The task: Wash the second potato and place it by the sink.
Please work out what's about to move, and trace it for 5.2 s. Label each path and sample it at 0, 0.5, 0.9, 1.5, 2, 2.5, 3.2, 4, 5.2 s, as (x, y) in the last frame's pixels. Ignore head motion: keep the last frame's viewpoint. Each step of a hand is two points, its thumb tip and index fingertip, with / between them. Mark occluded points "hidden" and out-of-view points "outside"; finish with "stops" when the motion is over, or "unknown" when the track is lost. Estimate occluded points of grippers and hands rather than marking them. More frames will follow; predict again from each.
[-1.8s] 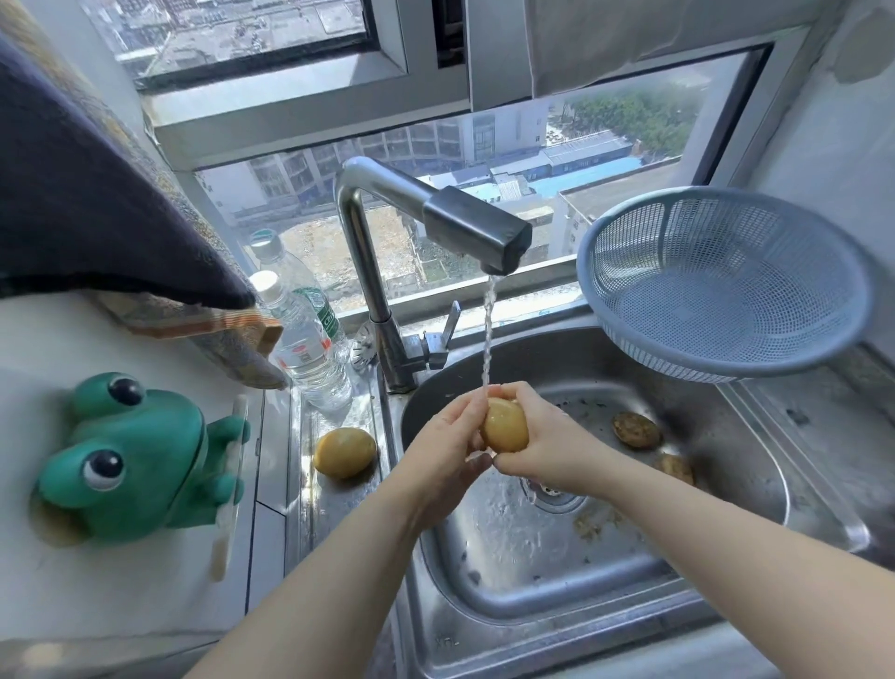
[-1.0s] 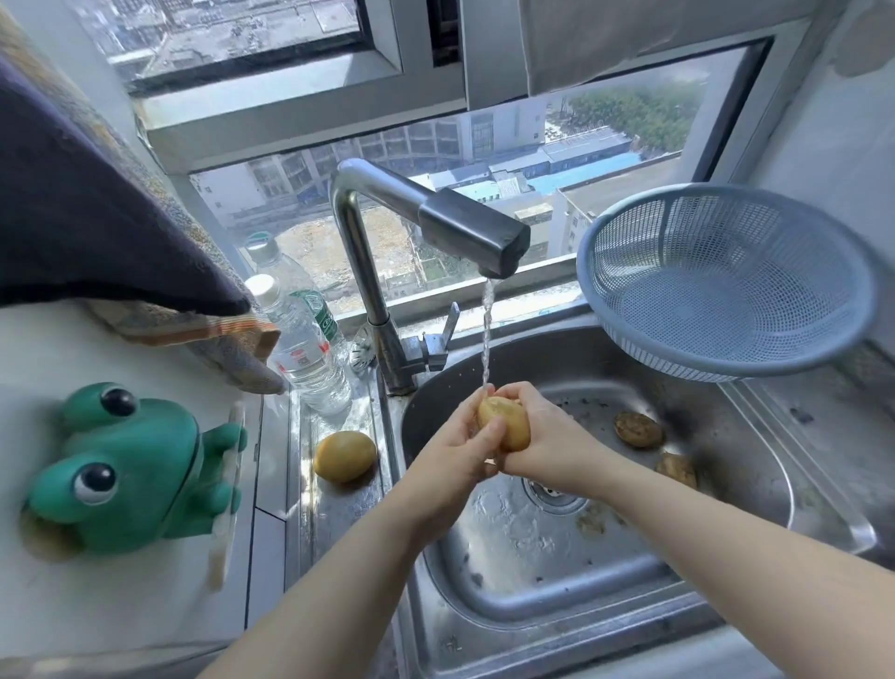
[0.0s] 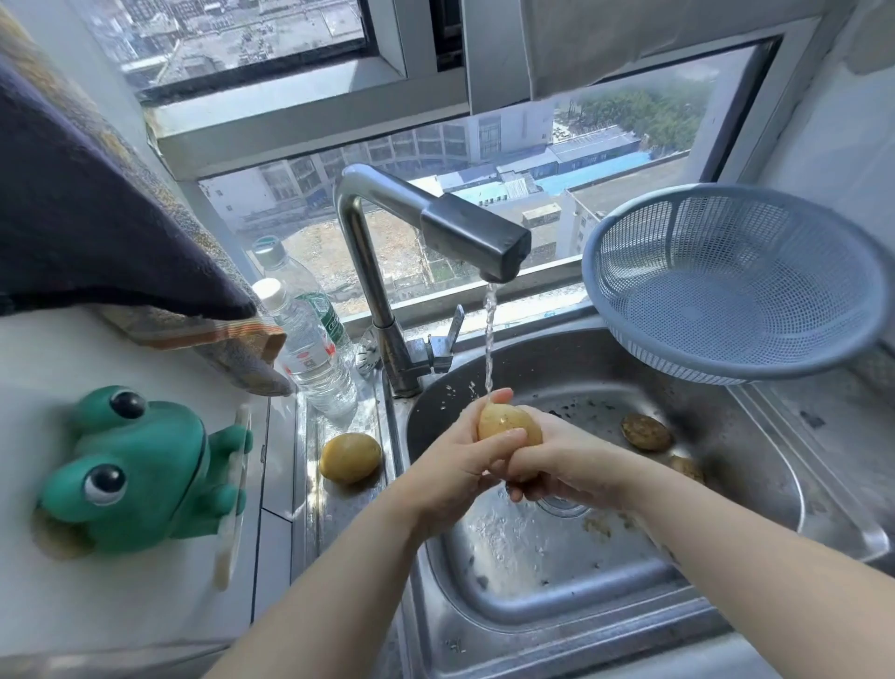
yellow potato: (509, 430) (509, 438) (502, 431) (499, 436) (481, 440) (479, 429) (489, 423) (499, 427) (504, 430)
left hand: (528, 431)/(519, 394) (485, 397)/(520, 396) (521, 405)/(515, 402) (493, 390)/(508, 402) (460, 410)/(465, 390) (495, 399)/(479, 392) (482, 401)/(509, 396) (488, 391)/(502, 381) (492, 410)/(510, 389)
right hand: (496, 474)/(482, 437) (477, 447)/(482, 418) (512, 378)/(478, 426) (503, 381)/(475, 410) (466, 403)/(464, 405) (484, 401)/(461, 388) (485, 380)/(466, 388) (495, 398)/(478, 391) (503, 410)/(478, 394)

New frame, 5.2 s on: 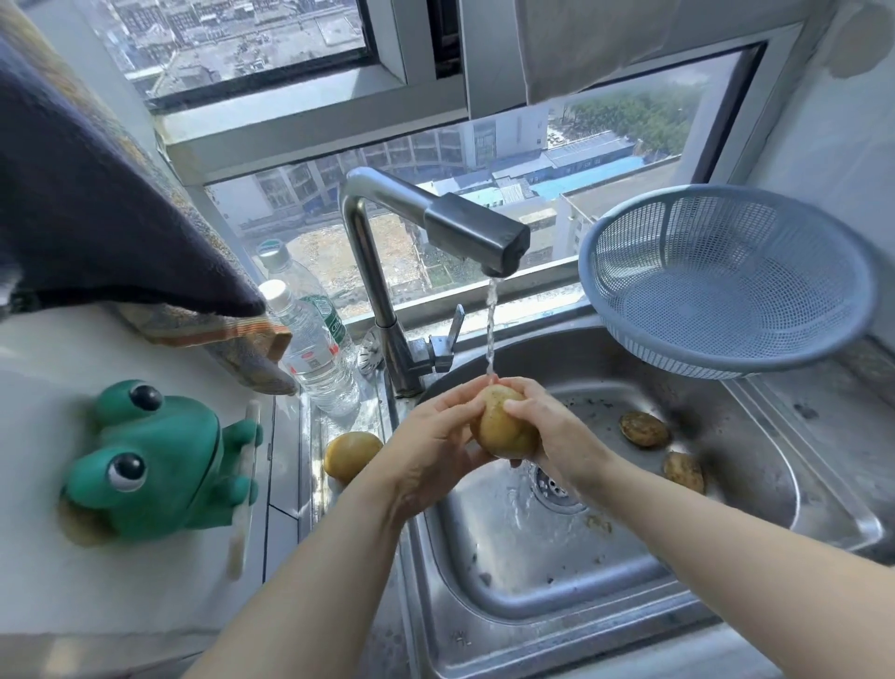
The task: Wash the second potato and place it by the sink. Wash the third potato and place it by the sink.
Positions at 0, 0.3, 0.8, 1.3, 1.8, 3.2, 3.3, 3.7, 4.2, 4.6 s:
yellow potato: (505, 423) (504, 419) (512, 407) (495, 414) (502, 393) (394, 502) (381, 499) (365, 505) stops
left hand: (493, 404)/(510, 383) (489, 395)/(506, 380) (494, 396)/(512, 373) (464, 384)/(483, 375) (477, 374)/(487, 351) (388, 518)/(383, 467) (377, 523)/(373, 473) (374, 527)/(367, 473) (514, 498)/(523, 490) (579, 488)/(578, 481)
right hand: (504, 403)/(479, 389) (500, 400)/(478, 385) (501, 385)/(491, 375) (484, 388)/(474, 388) (506, 363)/(469, 383) (370, 493)/(390, 487) (361, 498)/(377, 485) (362, 497)/(375, 478) (535, 496)/(526, 496) (664, 499)/(650, 485)

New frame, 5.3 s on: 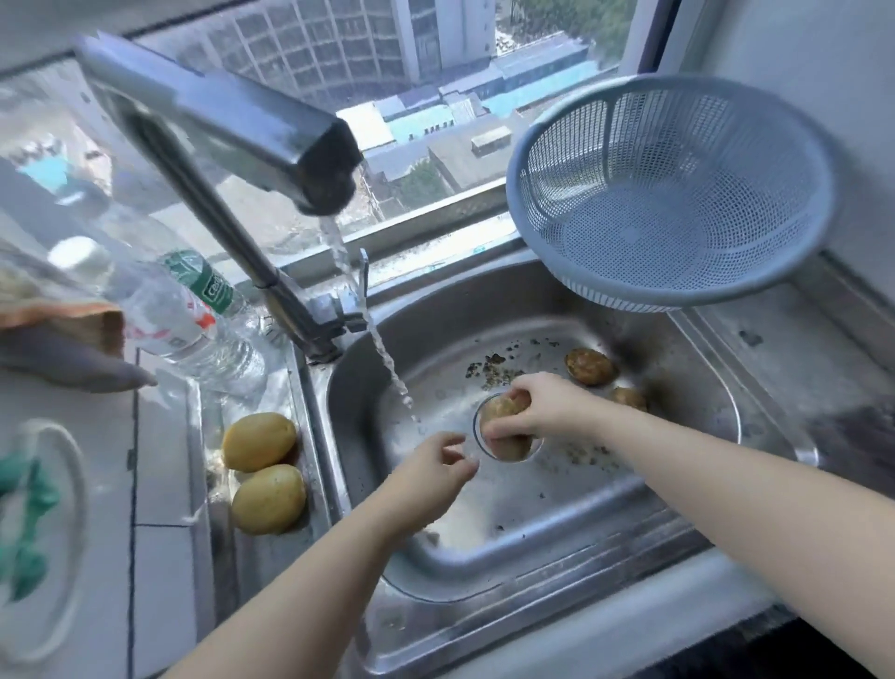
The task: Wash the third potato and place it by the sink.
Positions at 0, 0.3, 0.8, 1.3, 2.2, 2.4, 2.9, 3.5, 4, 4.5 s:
yellow potato with brown marks: (505, 427) (399, 423) (385, 406) (397, 422) (405, 421) (399, 413) (394, 410) (402, 424) (403, 415) (400, 423)
left hand: (478, 453)/(468, 427) (445, 422)/(429, 386) (391, 389)/(403, 381) (374, 391)/(413, 412) (419, 389)/(440, 405) (420, 400)/(435, 394) (421, 434)/(411, 387) (434, 430)/(421, 394) (429, 428)/(414, 389) (431, 431)/(409, 394)
right hand: (479, 433)/(501, 414) (384, 376)/(402, 418) (390, 389)/(365, 388) (407, 390)/(376, 405) (405, 399)/(401, 369) (406, 380)/(393, 369) (390, 422)/(384, 373) (396, 394)/(386, 399) (383, 408)/(387, 393) (380, 404)/(384, 406)

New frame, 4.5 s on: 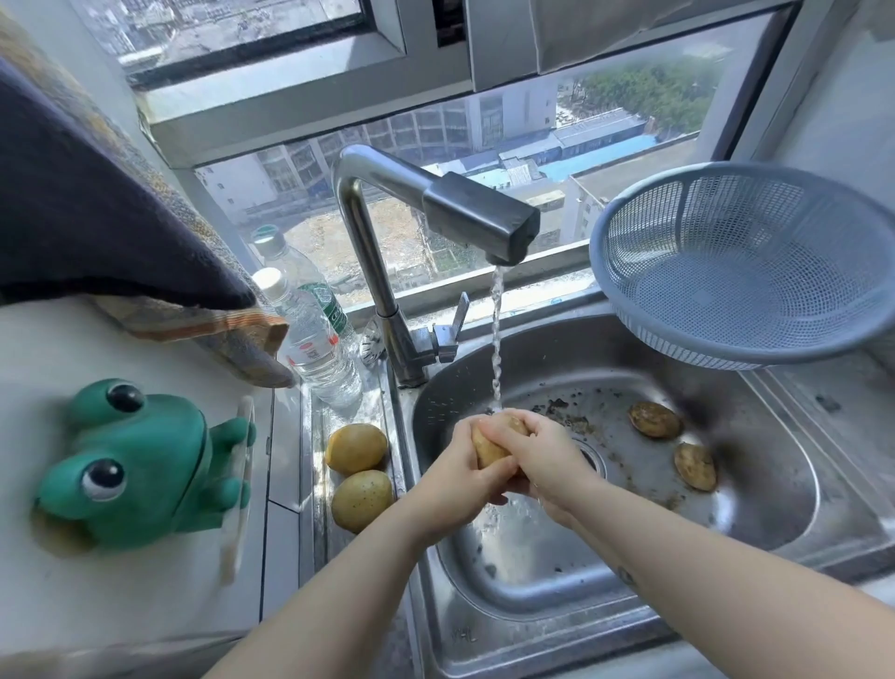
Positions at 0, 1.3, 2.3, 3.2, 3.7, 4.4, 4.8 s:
yellow potato with brown marks: (498, 441) (485, 429) (489, 442) (484, 437) (473, 442) (472, 424) (476, 419)
left hand: (524, 451)/(502, 419) (470, 398)/(503, 428) (485, 391)/(522, 428) (474, 390)/(509, 425) (461, 401)/(500, 451) (451, 376)/(509, 437) (465, 383)/(496, 426)
right hand: (479, 423)/(480, 427) (490, 393)/(464, 398) (479, 392)/(472, 402) (476, 406)/(469, 403) (484, 382)/(482, 425) (461, 403)/(451, 378) (486, 377)/(458, 376)

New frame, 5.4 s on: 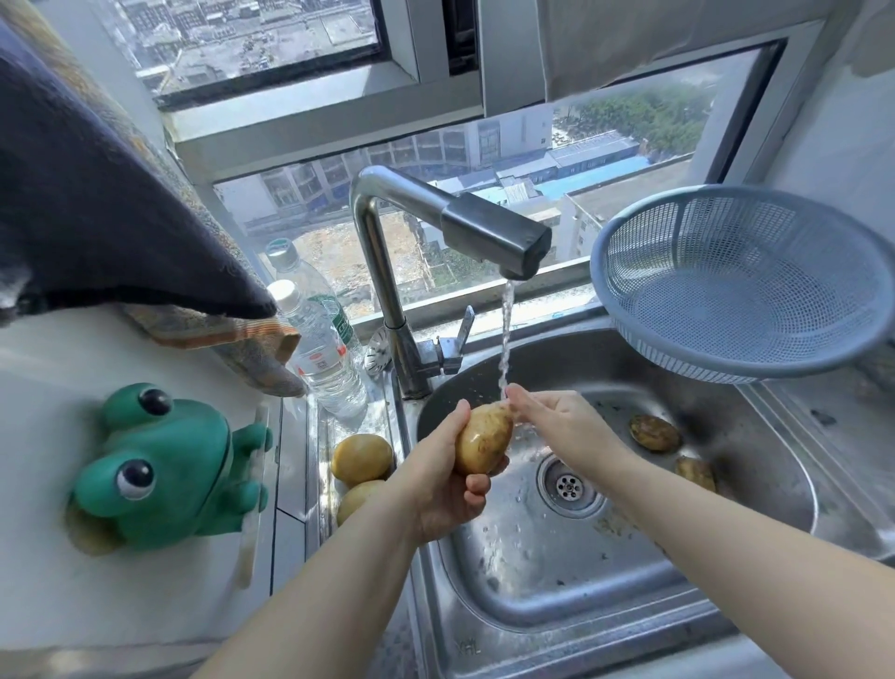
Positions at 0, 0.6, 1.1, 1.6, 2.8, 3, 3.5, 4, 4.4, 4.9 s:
yellow potato with brown marks: (484, 438) (474, 431) (479, 430) (494, 429) (493, 415) (497, 419) (487, 417) (503, 408) (500, 410) (519, 396)
left hand: (473, 401)/(504, 449) (472, 395)/(502, 444) (468, 389)/(494, 439) (477, 387)/(503, 421) (476, 379)/(514, 422) (481, 385)/(514, 412) (468, 387)/(510, 424) (475, 379)/(513, 408) (473, 381)/(504, 426) (504, 367)/(534, 388)
right hand: (506, 384)/(485, 407) (481, 394)/(459, 386) (487, 389)/(459, 396) (495, 388)/(467, 395) (469, 395)/(462, 386) (497, 370)/(470, 392) (482, 379)/(475, 392) (505, 362)/(489, 383) (472, 409)/(480, 383) (525, 358)/(497, 378)

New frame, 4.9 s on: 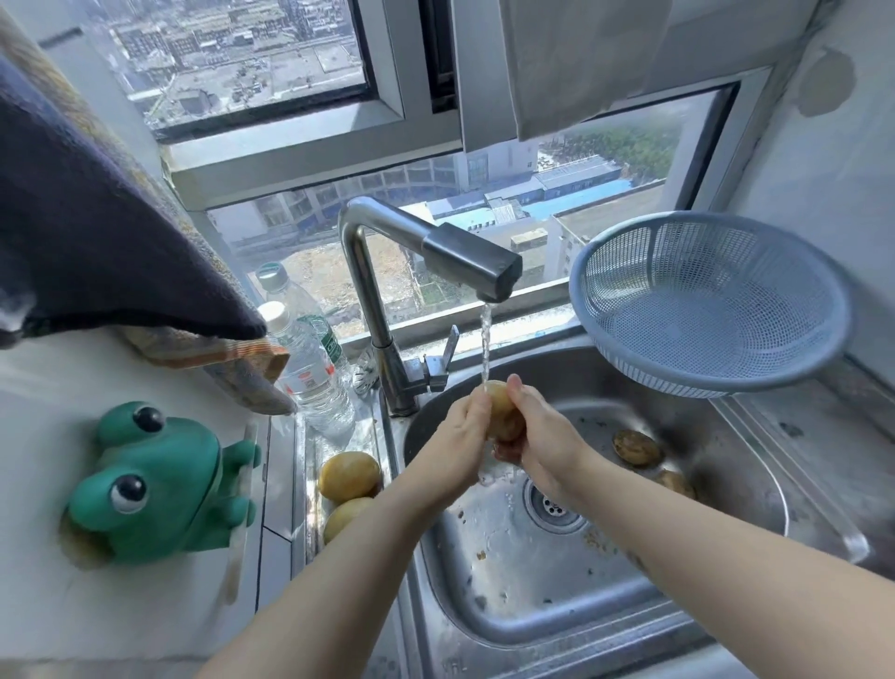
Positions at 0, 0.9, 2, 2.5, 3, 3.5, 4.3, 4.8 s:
yellow potato with brown marks: (501, 412) (491, 415) (484, 430) (487, 433) (497, 431) (488, 425) (470, 411) (487, 428)
left hand: (486, 383)/(515, 404) (465, 388)/(486, 392) (462, 402)/(482, 390) (462, 407)/(479, 393) (506, 411)/(489, 381) (488, 378)/(489, 390) (458, 387)/(484, 378) (493, 428)/(487, 388)
right hand: (506, 375)/(480, 394) (476, 390)/(471, 394) (478, 412)/(462, 407) (492, 394)/(467, 414) (508, 391)/(471, 417) (491, 400)/(456, 394) (466, 381)/(448, 375) (481, 395)/(458, 416)

